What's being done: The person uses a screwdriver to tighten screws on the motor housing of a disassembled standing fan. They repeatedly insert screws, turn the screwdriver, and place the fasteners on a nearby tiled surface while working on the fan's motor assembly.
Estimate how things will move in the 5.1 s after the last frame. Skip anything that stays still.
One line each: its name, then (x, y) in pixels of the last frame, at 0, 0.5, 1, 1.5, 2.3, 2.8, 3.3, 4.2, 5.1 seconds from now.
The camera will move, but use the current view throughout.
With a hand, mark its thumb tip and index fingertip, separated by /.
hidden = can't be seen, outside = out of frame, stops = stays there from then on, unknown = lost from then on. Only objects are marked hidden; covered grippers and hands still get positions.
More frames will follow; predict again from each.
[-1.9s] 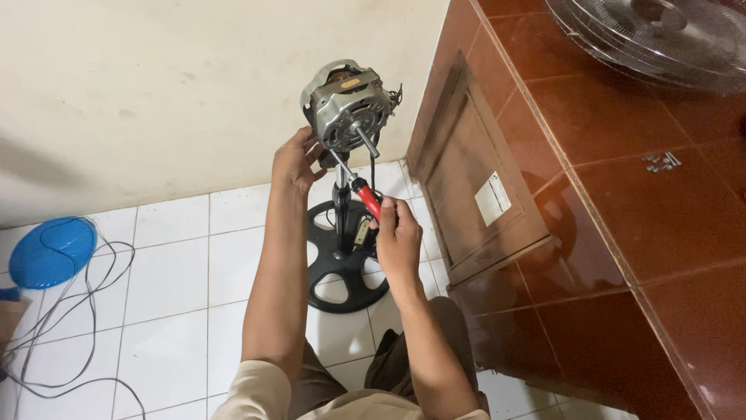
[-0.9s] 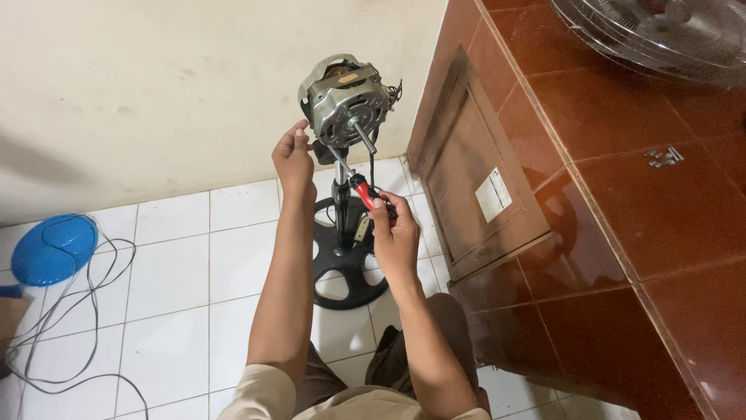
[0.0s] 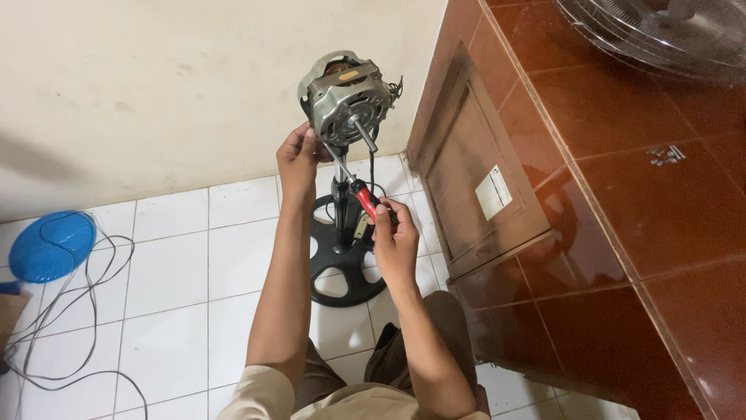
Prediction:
red and black screwdriver: (359, 189) (356, 204) (343, 208) (361, 215) (375, 224) (396, 209) (389, 211) (349, 246) (357, 255)
standing fan with exposed motor: (345, 98) (346, 98) (347, 98) (338, 84) stops
long silver screw: hidden hidden hidden hidden hidden hidden (318, 163) (301, 185) hidden
left hand: (311, 132)/(318, 125) (312, 131)/(317, 124) (312, 133)/(318, 124) (318, 146)/(330, 147) (316, 138)/(314, 146) (318, 142)/(321, 149) (312, 163)/(321, 164) (300, 194)/(307, 194) (342, 212)/(347, 217)
right hand: (379, 208)/(378, 201) (391, 204)/(382, 219) (373, 190)/(366, 181) (390, 191)/(385, 188) (378, 188)/(387, 192) (438, 189)/(437, 196) (428, 205)/(425, 207) (377, 248)/(368, 255) (361, 264)/(360, 271)

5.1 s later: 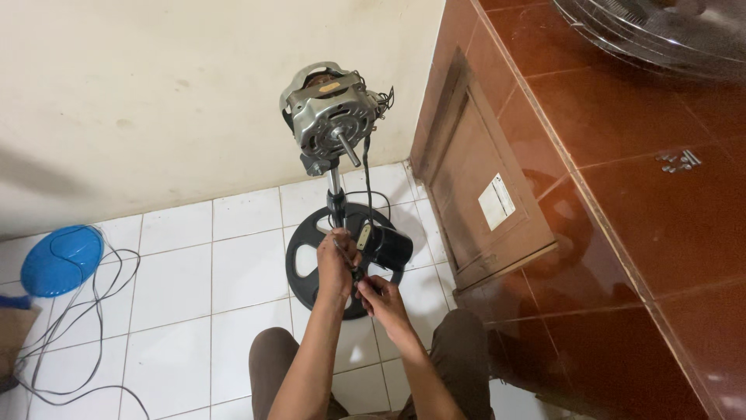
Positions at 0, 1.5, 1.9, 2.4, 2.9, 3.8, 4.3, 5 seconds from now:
red and black screwdriver: (356, 275) (518, 179) (586, 210) (683, 189) (682, 173) (695, 112) (687, 118) (690, 121)
long silver screw: hidden (489, 160) (563, 187) (663, 171) (661, 163) (682, 116) stops
left hand: (339, 231)/(344, 237) (477, 166)/(481, 171) (547, 192)/(547, 196) (641, 185)/(640, 190) (644, 167)/(648, 171) (628, 155)/(625, 161) (638, 144)/(626, 146) (675, 136)/(667, 128)
right hand: (361, 284)/(360, 291) (491, 172)/(489, 178) (561, 196)/(565, 195) (666, 185)/(665, 182) (666, 172)/(666, 171) (688, 121)/(702, 118) (680, 123)/(686, 125) (684, 125)/(684, 124)

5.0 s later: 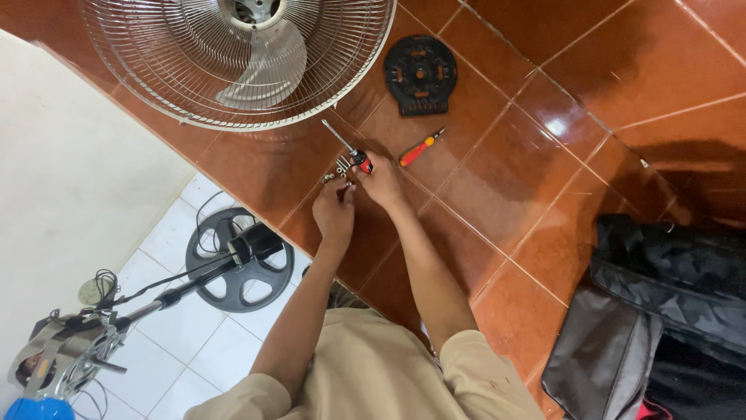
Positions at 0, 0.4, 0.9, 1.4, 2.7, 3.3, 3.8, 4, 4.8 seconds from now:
red and black screwdriver: (358, 156) (364, 160) (363, 166) (358, 167) (281, 277) (225, 353) (218, 345) (213, 337) (226, 324)
standing fan with exposed motor: (65, 355) (65, 355) (65, 355) (65, 355) (65, 355) (65, 355) (110, 372) (107, 374) (93, 392)
left hand: (352, 187)/(344, 181) (349, 183)/(349, 178) (350, 181)/(347, 179) (348, 186)/(346, 178) (261, 298)/(259, 293) (187, 365)/(184, 356) (168, 362)/(168, 349) (156, 366)/(168, 345) (150, 370)/(167, 357)
right hand: (354, 167)/(356, 159) (360, 172)/(361, 164) (360, 181)/(362, 176) (355, 179)/(359, 173) (270, 291)/(276, 285) (219, 371)/(219, 356) (216, 362)/(217, 350) (215, 354)/(218, 343) (228, 338)/(233, 330)

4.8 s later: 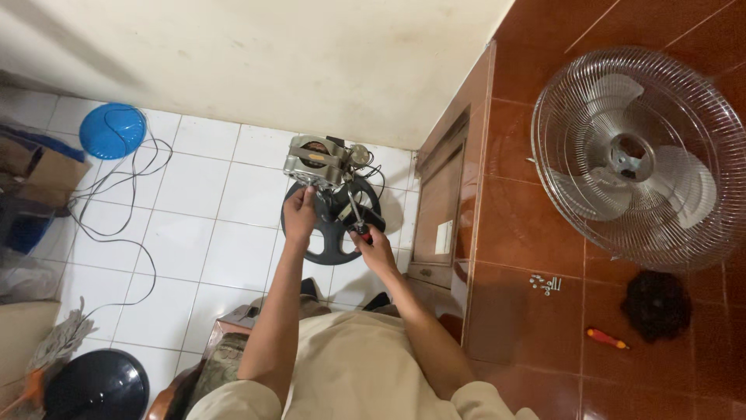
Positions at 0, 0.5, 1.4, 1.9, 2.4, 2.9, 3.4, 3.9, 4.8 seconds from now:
red and black screwdriver: (360, 225) (356, 230) (332, 240) (324, 243) (316, 238) (306, 228) stops
standing fan with exposed motor: (317, 162) (308, 156) (308, 164) (312, 178) (308, 190) (308, 190) (318, 166) (313, 174) (308, 176)
left hand: (311, 188)/(321, 195) (279, 177)/(286, 186) (312, 193)/(323, 187) (319, 206)/(329, 196) (308, 248)/(312, 230) (295, 254)/(290, 240) (290, 254)/(285, 242) (298, 256)/(293, 243) (296, 258)/(291, 245)
right hand: (352, 233)/(354, 232) (346, 238)/(350, 236) (323, 252)/(327, 251) (317, 247)/(317, 241) (309, 243)/(308, 239) (311, 225)/(306, 224) (345, 191)/(352, 175) (340, 191)/(338, 177) (336, 187)/(332, 181)

